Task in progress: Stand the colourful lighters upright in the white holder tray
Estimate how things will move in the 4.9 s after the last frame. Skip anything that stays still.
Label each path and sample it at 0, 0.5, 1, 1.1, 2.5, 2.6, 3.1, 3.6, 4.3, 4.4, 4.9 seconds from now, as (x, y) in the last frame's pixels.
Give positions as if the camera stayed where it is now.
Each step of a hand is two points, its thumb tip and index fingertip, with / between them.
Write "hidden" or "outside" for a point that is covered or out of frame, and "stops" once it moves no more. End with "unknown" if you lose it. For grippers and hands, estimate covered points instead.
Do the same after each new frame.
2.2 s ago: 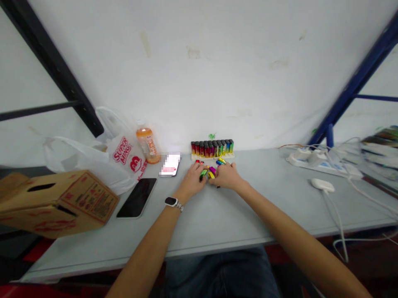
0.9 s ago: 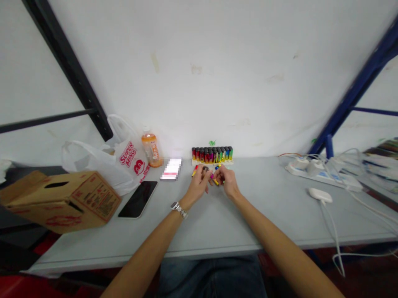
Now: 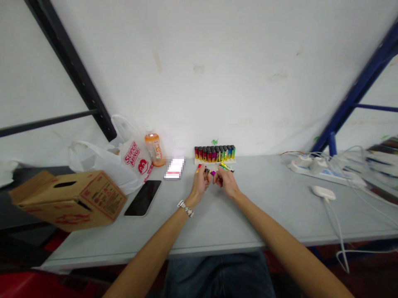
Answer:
dark amber lighter: (206, 173) (205, 173) (201, 169) (200, 161) (199, 152) (199, 153) hidden hidden hidden hidden hidden
green and yellow lighter: hidden hidden (205, 176) (205, 176) (205, 176) (205, 176) (204, 175) (221, 172) (219, 174) (219, 174) (215, 174)
left hand: (204, 164)/(208, 180) (203, 167)/(207, 178) (210, 167)/(209, 167) (206, 162)/(206, 160) (201, 153)/(203, 152) (199, 155)/(201, 149) (192, 162)/(195, 163) (205, 167)/(208, 172) (208, 169)/(209, 176) (208, 169)/(209, 176) (210, 168)/(210, 171)
right hand: (219, 166)/(214, 184) (218, 166)/(213, 185) (211, 171)/(210, 186) (209, 173)/(209, 188) (210, 178)/(209, 182) (210, 181)/(207, 178) (201, 176)/(202, 174) (222, 162)/(220, 176) (220, 163)/(218, 179) (219, 164)/(219, 178) (216, 164)/(213, 175)

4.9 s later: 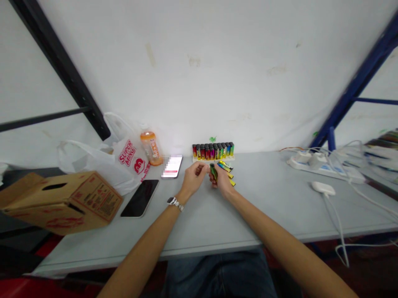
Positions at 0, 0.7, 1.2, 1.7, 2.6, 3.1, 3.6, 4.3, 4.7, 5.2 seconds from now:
green and yellow lighter: (213, 172) (193, 153) (193, 153) (194, 152) (194, 152) (194, 152) (194, 152) (194, 152) (194, 152) hidden
magenta and yellow lighter: (215, 180) (215, 180) (215, 180) (217, 175) (208, 170) (217, 175) (218, 173) (216, 174) (210, 174) (192, 154)
left hand: (208, 167)/(208, 169) (195, 150)/(196, 149) (195, 150)/(197, 150) (191, 153)/(196, 146) (213, 167)/(211, 171) (207, 169)/(210, 168) (210, 172)/(212, 171) (213, 172)/(212, 172) (211, 168)/(209, 169) (194, 151)/(196, 150)
right hand: (214, 162)/(211, 174) (212, 167)/(212, 165) (211, 168)/(209, 169) (215, 176)/(219, 179) (209, 170)/(206, 176) (217, 165)/(215, 178) (222, 161)/(216, 177) (218, 163)/(215, 177) (209, 167)/(209, 175) (206, 173)/(207, 170)

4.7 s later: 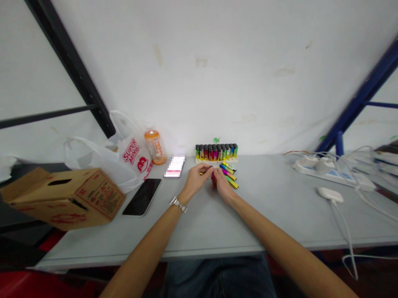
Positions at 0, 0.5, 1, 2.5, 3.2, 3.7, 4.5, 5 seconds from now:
magenta and yellow lighter: (213, 175) (195, 154) (197, 154) stops
gold lighter: (203, 171) (203, 171) (203, 171) (212, 168) (223, 167) (224, 171) (222, 174) (222, 174)
left hand: (215, 169)/(213, 170) (198, 151)/(199, 150) (199, 151)/(202, 150) (210, 172)/(208, 171) (217, 180)/(213, 182) (217, 180)/(213, 185) stops
right hand: (213, 168)/(213, 176) (210, 174)/(210, 171) (207, 177)/(207, 173) (213, 172)/(212, 176) (218, 166)/(221, 172) (220, 164)/(225, 179) (219, 166)/(223, 180) (219, 167)/(222, 180)

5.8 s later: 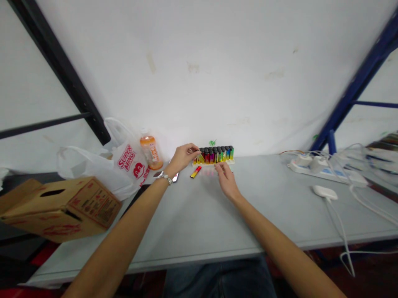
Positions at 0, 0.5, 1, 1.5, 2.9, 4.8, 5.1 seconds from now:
red and yellow lighter: (196, 172) (196, 172) (196, 172) (196, 172) (217, 170) (218, 176) (210, 176)
left hand: (202, 154)/(200, 153) (204, 155)/(205, 155) (204, 155)/(206, 154) (203, 156)/(205, 155) (216, 177)/(217, 180) (217, 188)/(213, 192) (211, 170)/(209, 174)
right hand: (216, 165)/(214, 168) (218, 165)/(214, 174) stops

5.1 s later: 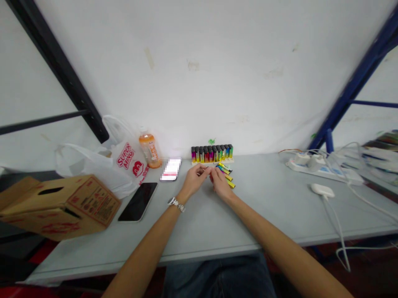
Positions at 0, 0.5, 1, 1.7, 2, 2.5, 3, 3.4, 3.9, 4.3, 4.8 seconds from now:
red and yellow lighter: (210, 175) (195, 154) (198, 156) (198, 153) (198, 156) stops
silver and yellow lighter: hidden hidden hidden (225, 164) (219, 167) (210, 170) (210, 167) (212, 209) (210, 213) (207, 187) (213, 181)
blue and yellow lighter: (223, 169) hidden hidden (223, 169) (218, 171) (212, 175) (208, 177) (208, 177) (208, 177) (205, 172) (207, 171)
magenta and yellow lighter: (227, 176) hidden hidden (224, 174) (221, 176) (211, 181) (211, 181) (211, 181) (211, 181) (206, 175) (210, 173)
green and yellow lighter: (230, 184) hidden hidden hidden (222, 181) (213, 175) stops
left hand: (211, 168)/(209, 172) (196, 154)/(197, 153) (199, 154)/(201, 155) (204, 160)/(206, 152) (216, 173)/(217, 164) (206, 171)/(207, 166) (199, 166)/(202, 167) (210, 177)/(211, 175) (204, 171)/(208, 172) (198, 167)/(203, 170) (199, 167)/(204, 171)
right hand: (211, 167)/(211, 175) (213, 167)/(213, 168) (218, 163)/(210, 173) (220, 174)/(227, 163) (217, 177)/(218, 168) (211, 171)/(210, 170) (211, 166)/(214, 169) (213, 171)/(214, 175) (203, 200)/(209, 194) (204, 182)/(209, 178) (211, 184)/(217, 185)

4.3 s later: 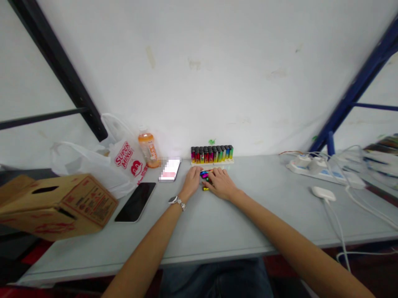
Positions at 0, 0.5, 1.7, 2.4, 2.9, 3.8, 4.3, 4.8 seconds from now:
silver and yellow lighter: (206, 189) (213, 182) (222, 175) (217, 176) (220, 174) (219, 175) (221, 177) (218, 164)
left hand: (198, 168)/(203, 171) (199, 168)/(203, 172) (201, 168)/(205, 172) (203, 168)/(205, 175) (203, 168)/(204, 177) (207, 172)/(207, 175) (211, 181)/(212, 176) (223, 168)/(220, 166)
right hand: (203, 183)/(209, 179) (210, 185)/(216, 186) (223, 162)/(219, 179) (216, 165)/(217, 175) (213, 168)/(219, 180) (214, 170)/(215, 176) (217, 169)/(217, 171) (223, 166)/(221, 165)

